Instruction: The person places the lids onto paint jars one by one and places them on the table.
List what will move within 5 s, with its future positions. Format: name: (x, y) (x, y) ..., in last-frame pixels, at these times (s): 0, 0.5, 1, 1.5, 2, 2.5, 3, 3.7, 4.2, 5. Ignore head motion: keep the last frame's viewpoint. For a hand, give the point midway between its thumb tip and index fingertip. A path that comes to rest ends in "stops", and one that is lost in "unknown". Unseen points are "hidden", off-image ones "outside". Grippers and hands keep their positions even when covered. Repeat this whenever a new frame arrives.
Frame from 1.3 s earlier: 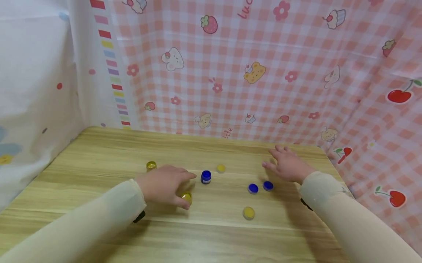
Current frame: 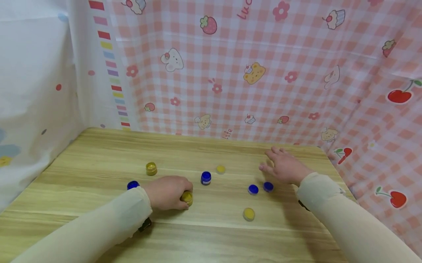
small yellow paint jar: (187, 198) (188, 198) (187, 198) (187, 197) (190, 192) (196, 184) (204, 180) (208, 176) stops
yellow jar lid: (249, 214) (249, 214) (248, 212) (245, 210) (237, 196) (232, 183) (226, 178) (217, 173) stops
left hand: (188, 200) (189, 200) (188, 200) (189, 200) (192, 194) (198, 188) (204, 183) (208, 179) stops
right hand: (258, 158) (244, 176) (242, 210) (241, 209) (232, 195) (227, 185) (222, 178) (214, 173) stops

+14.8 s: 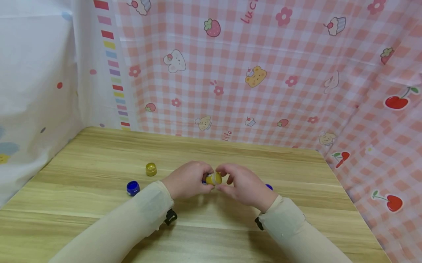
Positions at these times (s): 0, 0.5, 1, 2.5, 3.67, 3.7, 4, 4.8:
small yellow paint jar: (210, 179) (210, 180) (210, 180) (211, 180) (199, 184) (198, 184) (192, 188) (184, 196)
yellow jar lid: (218, 178) (218, 178) (218, 178) (217, 179) (203, 183) (202, 183) (195, 187) (186, 192)
left hand: (212, 182) (212, 182) (213, 183) (212, 183) (201, 187) (200, 188) (192, 193) (184, 198)
right hand: (216, 178) (215, 178) (215, 180) (215, 180) (220, 175) (221, 174) (233, 167) (254, 162)

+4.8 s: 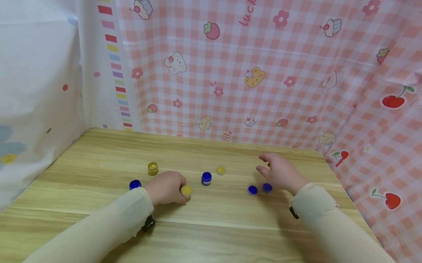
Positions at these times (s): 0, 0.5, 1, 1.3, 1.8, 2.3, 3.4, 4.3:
left hand: (185, 196) (188, 194) (188, 195) (189, 196) (194, 176) (186, 157) (191, 156) (208, 176)
right hand: (254, 161) (260, 160) stops

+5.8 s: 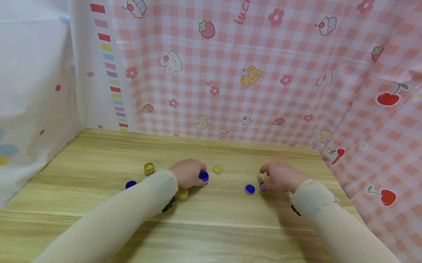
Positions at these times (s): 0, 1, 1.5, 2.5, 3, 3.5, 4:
small blue paint jar: (204, 178) (203, 178) (203, 178) (198, 168) (201, 168) (203, 170) (206, 173)
blue jar lid: (264, 187) (263, 186) (263, 185) (249, 173) (238, 171) (229, 171) (222, 171)
left hand: (204, 179) (204, 179) (204, 179) (201, 170) (201, 170) (203, 172) (206, 175)
right hand: (257, 178) (259, 186) (259, 186) (244, 172) (234, 172) (225, 171) (219, 171)

